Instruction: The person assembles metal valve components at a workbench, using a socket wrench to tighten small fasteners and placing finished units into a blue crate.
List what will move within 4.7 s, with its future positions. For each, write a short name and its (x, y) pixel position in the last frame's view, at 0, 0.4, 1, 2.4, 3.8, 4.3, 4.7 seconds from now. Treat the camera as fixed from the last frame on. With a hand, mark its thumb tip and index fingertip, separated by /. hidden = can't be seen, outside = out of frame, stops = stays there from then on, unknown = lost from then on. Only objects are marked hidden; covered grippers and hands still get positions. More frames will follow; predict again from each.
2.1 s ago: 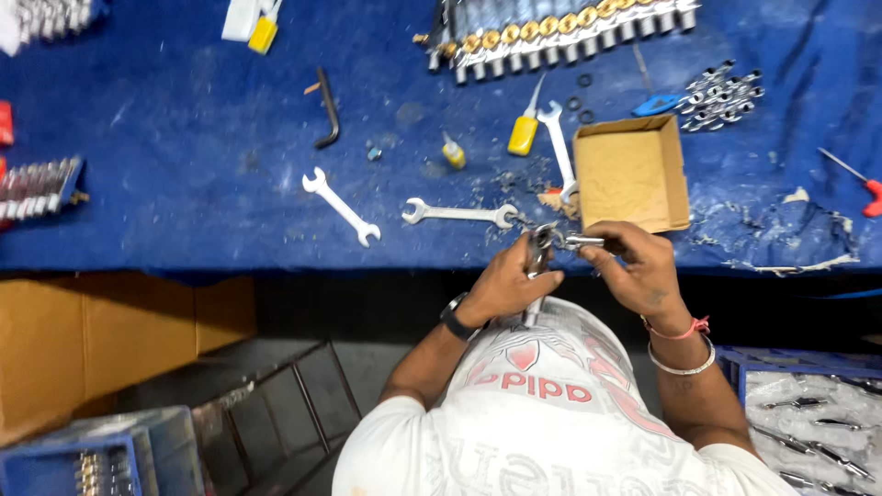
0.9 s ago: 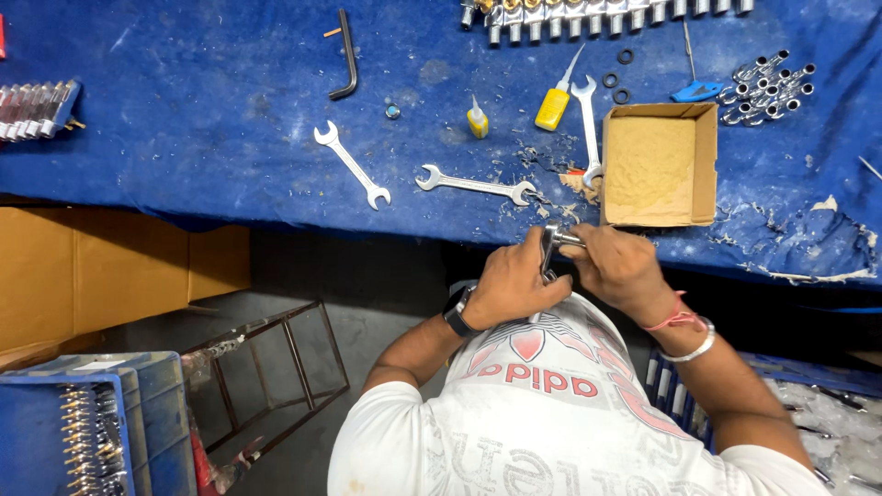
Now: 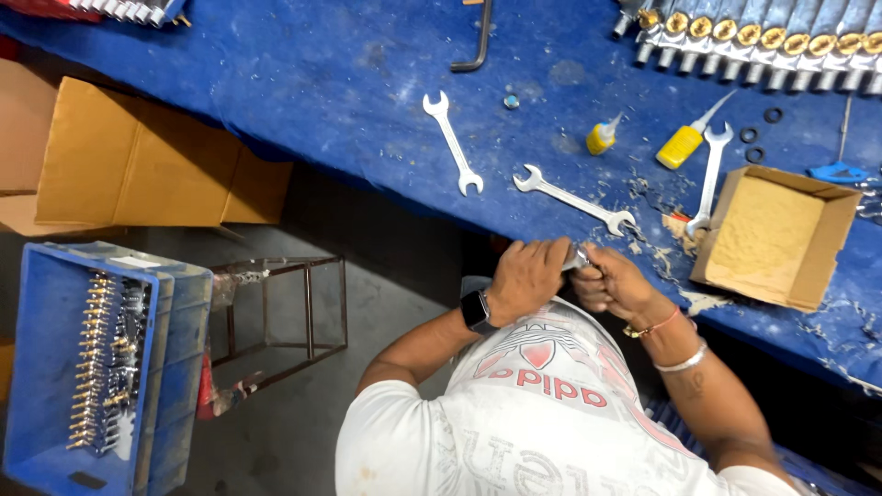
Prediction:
silver open-ended wrench: (573, 200) (573, 200) (586, 201) (525, 232) (596, 204) stops
chrome tap body: (568, 262) (510, 238) (490, 232) (484, 224) (845, 156) outside outside
chrome nozzle fitting: (582, 258) (535, 233) (528, 225) (525, 233) hidden hidden hidden
left hand: (561, 261)/(564, 243) (500, 250)/(499, 216) (467, 244)/(482, 207) (455, 236)/(451, 190) (592, 145)/(584, 117) (488, 173)/(476, 167) (486, 172)/(471, 164)
right hand: (577, 264)/(582, 272) (530, 212)/(529, 240) (561, 194)/(578, 186) (491, 217)/(488, 217) (881, 151)/outside outside outside

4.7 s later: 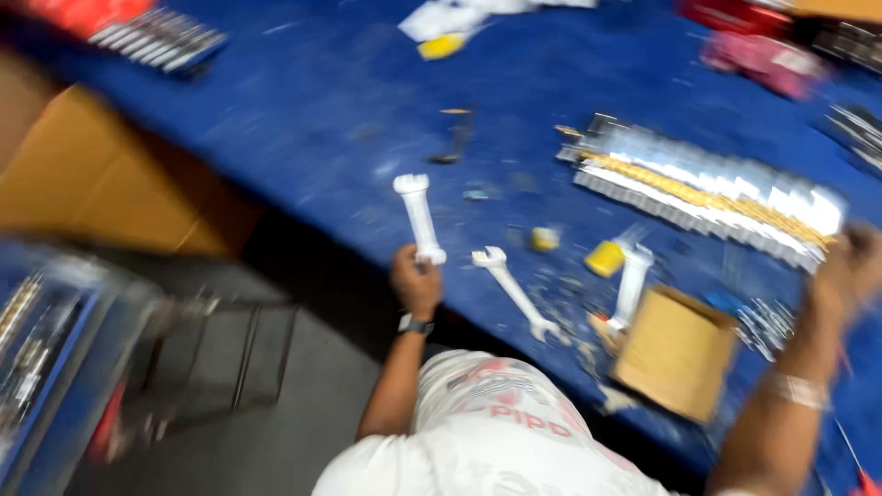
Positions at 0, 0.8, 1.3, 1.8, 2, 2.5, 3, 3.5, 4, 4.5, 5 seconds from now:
silver open-ended wrench: (419, 220) (408, 231) (407, 221) (427, 241) stops
chrome tap body: (824, 222) hidden hidden (851, 237) stops
chrome tap body: (201, 55) (201, 55) (180, 44) (470, 290) (510, 337) (540, 360) (495, 337) (505, 349) (514, 367) (504, 360) (512, 338)
chrome nozzle fitting: hidden hidden hidden hidden hidden hidden (821, 372) (633, 397) (547, 377) (533, 367) (544, 354)
left hand: (427, 256)/(415, 247) (137, 47)/(165, 70) (149, 45)/(170, 49) (446, 299)/(460, 282) (500, 352)/(533, 315) (574, 373)/(563, 387) (528, 340)/(514, 358) (518, 390)/(524, 365) (518, 409)/(526, 368) (508, 396)/(514, 352) (515, 379)/(531, 343)
right hand: (832, 228)/(839, 220) (405, 266)/(420, 272) (417, 251)/(425, 262) (504, 287)/(509, 284) (532, 344)/(541, 337) (702, 404)/(710, 400) (810, 377)/(832, 371) (643, 410)/(643, 395) (545, 387)/(562, 379) (533, 372)/(540, 369) (541, 359)/(549, 361)

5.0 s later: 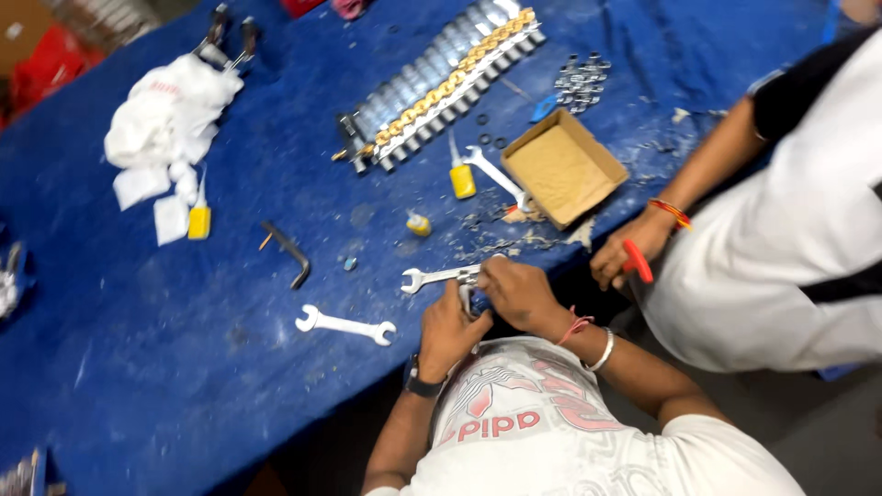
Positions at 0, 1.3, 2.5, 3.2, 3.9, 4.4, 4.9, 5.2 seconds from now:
silver open-ended wrench: (446, 276) (450, 267) (506, 283) (492, 271) (478, 259) stops
chrome tap body: (467, 298) (429, 312) (462, 315) (441, 297) (448, 294) outside (519, 3) (519, 0)
chrome nozzle fitting: (477, 278) (424, 291) (449, 316) (425, 296) (429, 272) hidden hidden hidden
left hand: (489, 313)/(465, 284) (424, 297)/(438, 288) (465, 333)/(446, 308) (440, 298)/(419, 283) (425, 279)/(431, 251) (437, 281)/(437, 284) (452, 282)/(445, 286) (457, 284)/(449, 288)
right hand: (478, 283)/(486, 277) (476, 273)/(471, 260) (494, 289)/(492, 283) (451, 321)/(452, 338) (455, 291)/(433, 280) outside outside outside

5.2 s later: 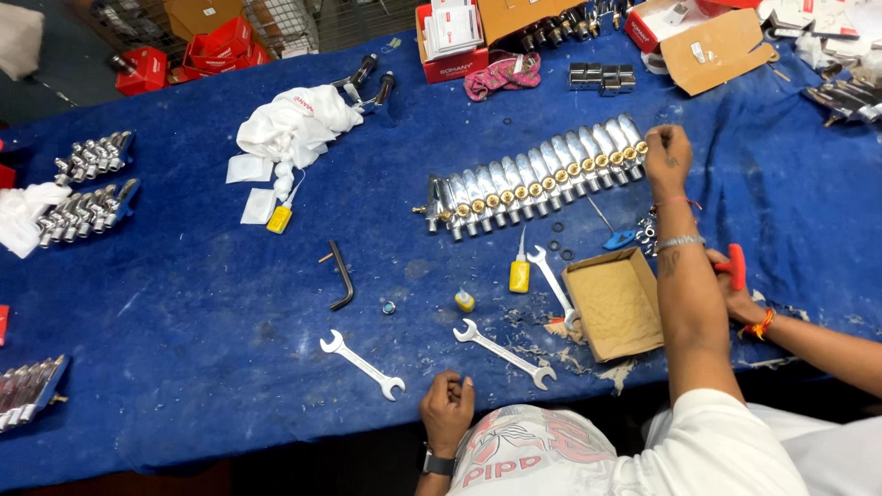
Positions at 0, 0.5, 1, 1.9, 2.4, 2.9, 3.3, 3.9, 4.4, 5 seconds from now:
chrome tap body: (50, 384) (50, 384) (50, 384) (23, 400) (27, 409) (320, 392) (420, 437) (453, 411) (475, 410) (474, 419)
black rubber washer: hidden hidden hidden hidden hidden hidden hidden hidden (555, 254) (474, 395)
left hand: (467, 379)/(459, 379) (415, 410)/(413, 406) (238, 408)/(235, 408) outside outside/(10, 432) (252, 434)/(266, 456) (365, 472)/(369, 455) (456, 408)/(465, 410) (471, 407)/(482, 409) (477, 443)/(471, 428)
right hand: (652, 128)/(652, 129) (458, 343)/(461, 340) (424, 377)/(438, 395) (420, 389)/(429, 407) (405, 385)/(414, 401) (391, 403)/(395, 396) (421, 444)/(421, 429) (562, 263)/(569, 260) (554, 273)/(552, 260) (476, 398)/(478, 385)

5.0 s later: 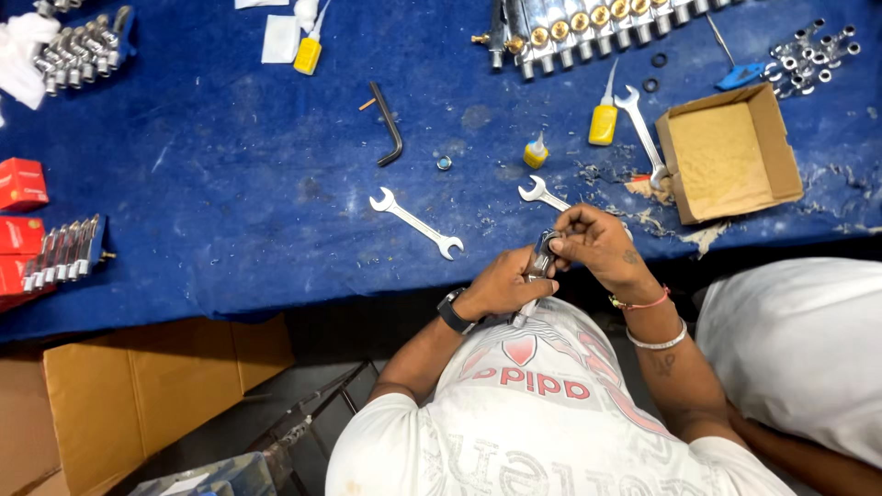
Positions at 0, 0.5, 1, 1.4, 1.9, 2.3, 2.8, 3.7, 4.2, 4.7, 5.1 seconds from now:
chrome tap body: (537, 269) (531, 272) (564, 258) (618, 252) (642, 247) (602, 253) (573, 258) (551, 269) (544, 282) (545, 276) (550, 265)
chrome nozzle fitting: hidden hidden hidden hidden hidden (826, 68) (686, 206) (572, 249) stops
black rubber washer: (553, 241) (549, 246) (569, 235) (600, 236) (607, 230) (574, 219) hidden hidden hidden hidden hidden
left hand: (553, 288)/(546, 274) (539, 288)/(540, 281) (553, 279)/(552, 266) (594, 275)/(592, 259) (614, 264)/(603, 256) (586, 255)/(581, 255) (585, 279)/(571, 243) (569, 289)/(547, 247) (566, 312)/(543, 271) (566, 298)/(544, 259) (551, 282)/(542, 245)
right hand: (556, 244)/(556, 231) (549, 252)/(541, 235) (564, 249)/(559, 228) (599, 243)/(590, 229) (704, 167)/(716, 136) (817, 71)/(829, 61) (691, 204)/(692, 195) (570, 254)/(576, 238) (583, 266)/(563, 253) (565, 261)/(571, 250) (575, 234)/(578, 273)

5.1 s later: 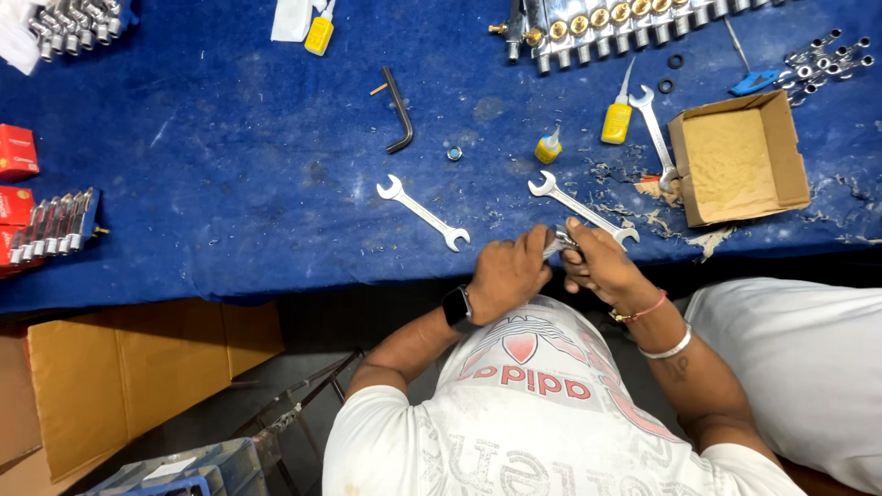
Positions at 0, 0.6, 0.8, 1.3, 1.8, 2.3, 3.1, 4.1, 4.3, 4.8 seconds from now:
silver open-ended wrench: (583, 211) (583, 211) (583, 211) (585, 206) (606, 249) (598, 247) hidden (589, 238) (584, 243) (591, 187)
chrome tap body: (550, 248) (547, 249) (546, 253) (516, 262) (532, 263) (530, 266) (539, 229) (523, 255) (521, 252) (488, 233)
chrome nozzle fitting: (565, 240) (560, 239) (560, 248) (529, 245) (547, 262) (544, 265) (550, 227) (537, 258) (536, 252) (498, 197)
left hand: (547, 268)/(541, 230) (547, 270)/(537, 235) (539, 271)/(538, 239) (537, 263)/(540, 244) (556, 291)/(541, 260) (557, 289)/(542, 255) (576, 243)/(547, 204) (544, 279)/(527, 250) (539, 277)/(521, 251) (492, 196)/(510, 208)
right hand: (574, 221)/(574, 260) (567, 232)/(568, 250) (563, 233)/(560, 266) (584, 207)/(593, 197) (595, 256)/(594, 247) (597, 250)/(592, 242) (550, 253)/(540, 265) (587, 245)/(599, 237) (582, 246)/(594, 244) (579, 185)/(586, 171)

